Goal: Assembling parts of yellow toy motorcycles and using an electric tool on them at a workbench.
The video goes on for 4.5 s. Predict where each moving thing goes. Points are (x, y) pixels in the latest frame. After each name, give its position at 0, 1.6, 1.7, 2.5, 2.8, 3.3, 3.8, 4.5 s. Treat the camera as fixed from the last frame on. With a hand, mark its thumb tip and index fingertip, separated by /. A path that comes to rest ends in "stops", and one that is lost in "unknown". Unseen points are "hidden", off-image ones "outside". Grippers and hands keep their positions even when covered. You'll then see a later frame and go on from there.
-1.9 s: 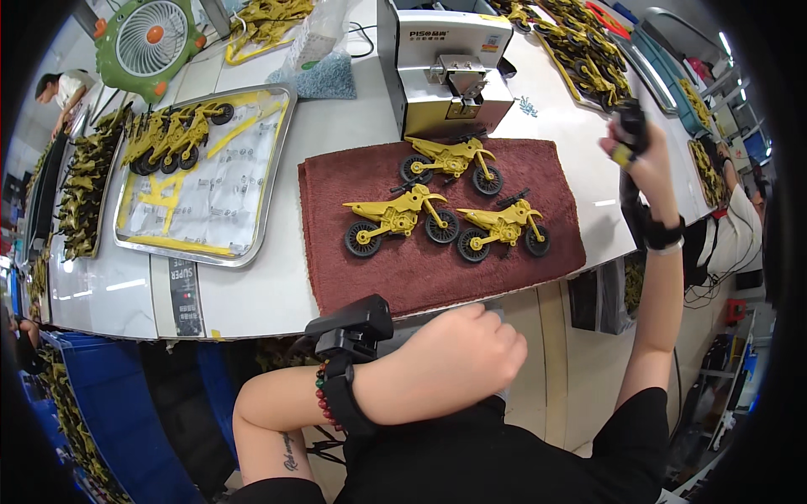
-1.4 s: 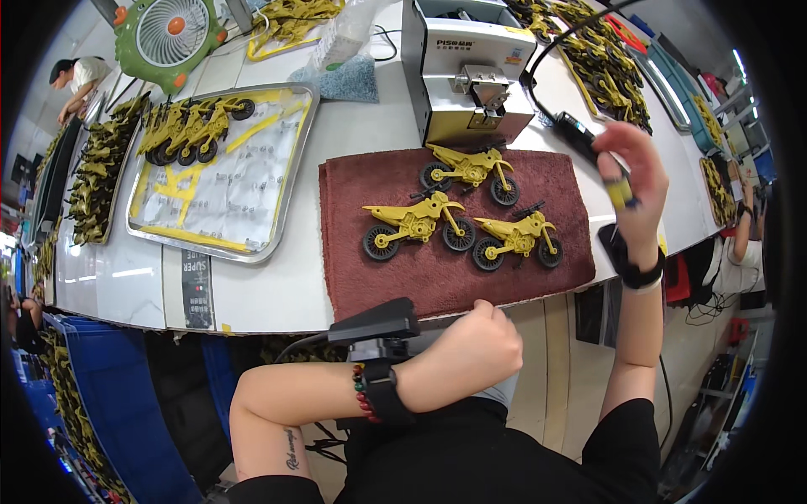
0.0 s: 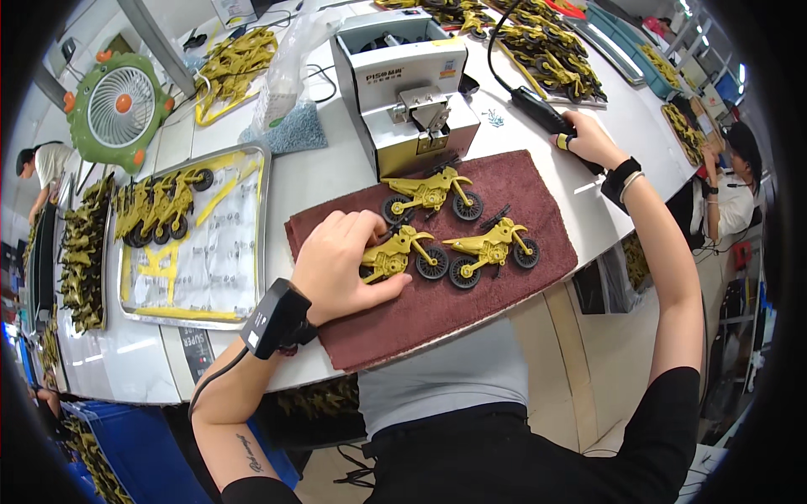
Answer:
black electric screwdriver: (552, 122) (475, 77) (467, 97) (416, 265) (444, 184) (485, 46) (435, 190) (528, 45)
yellow toy motorcycle: (393, 256) (399, 259) (399, 259) (401, 261) (405, 258) (402, 261) (400, 263) (409, 259)
left hand: (397, 277)/(378, 237) (388, 285)/(376, 252) (390, 284)/(377, 252) (394, 285)/(384, 256) (396, 286)/(387, 254) (392, 287)/(384, 254) (393, 289)/(385, 255) (393, 287)/(389, 249)
right hand: (554, 138)/(563, 119) (474, 6)/outside (485, 32)/(482, 9) (384, 324)/(404, 267) (501, 200)/(509, 123) outside (452, 215)/(485, 146) outside

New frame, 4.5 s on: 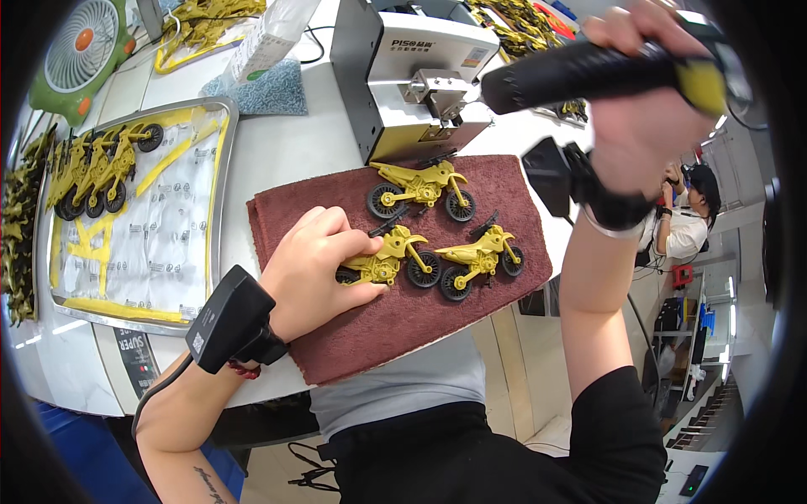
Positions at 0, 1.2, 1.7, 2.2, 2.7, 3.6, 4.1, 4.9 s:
black electric screwdriver: (599, 69) (555, 257) (538, 46) (467, 260) (469, 315) (488, 161) (383, 123) (570, 232)
yellow toy motorcycle: (385, 258) (371, 263) (367, 258) (367, 255) (362, 259) (363, 263) (360, 264) (363, 272)
left hand: (364, 289)/(364, 245) (360, 291)/(361, 250) (426, 343)/(419, 259) (448, 345)/(427, 262) (451, 331)/(428, 262) (437, 335)/(422, 256) (434, 331)/(421, 265) (362, 305)/(350, 253)
right hand: (665, 40)/(653, 16) (587, 321)/(614, 248) (549, 3)/outside (396, 327)/(444, 214) (457, 394)/(511, 297) (441, 180)/(447, 84) (270, 226)/(284, 141) (611, 219)/(608, 217)

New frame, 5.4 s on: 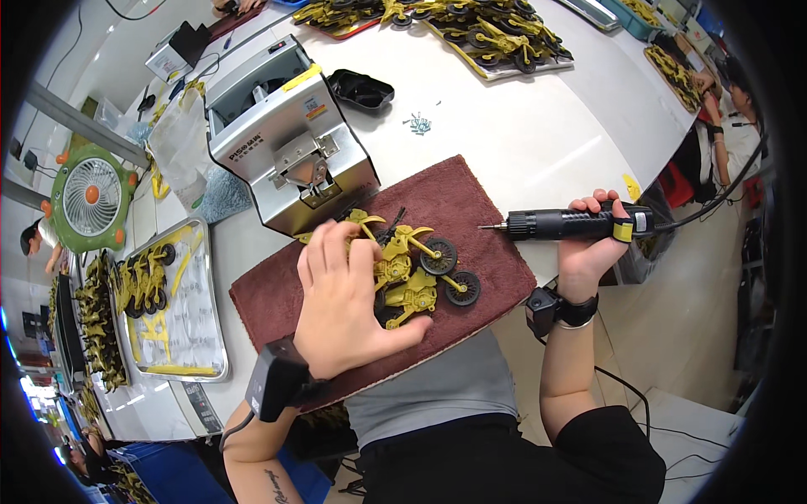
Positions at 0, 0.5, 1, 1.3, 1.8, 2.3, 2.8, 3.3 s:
black electric screwdriver: (570, 224) (571, 224) (574, 222) (576, 218) (577, 215) (584, 199) (589, 198) (590, 209)
yellow toy motorcycle: (414, 296) (427, 284) (425, 282) (419, 279) (409, 284) (275, 467) hidden hidden
yellow toy motorcycle: (396, 258) (422, 247) (421, 247) (416, 248) (401, 257) (270, 456) hidden hidden
yellow toy motorcycle: (353, 227) (368, 261) (365, 261) (370, 258) (370, 264) (267, 469) hidden hidden
left hand: (411, 313)/(375, 254) (410, 328)/(394, 274) (410, 318)/(443, 263) (402, 323)/(434, 267) (392, 327)/(418, 290) (280, 481)/(260, 462) (278, 464)/(278, 439) (155, 290)/(113, 281)
right hand: (619, 204)/(614, 197) (618, 204)/(613, 196) (619, 201)/(613, 196) (622, 198)/(616, 192) (622, 193)/(615, 191) (627, 184)/(620, 183) (630, 183)/(623, 181) (629, 194)/(621, 186)

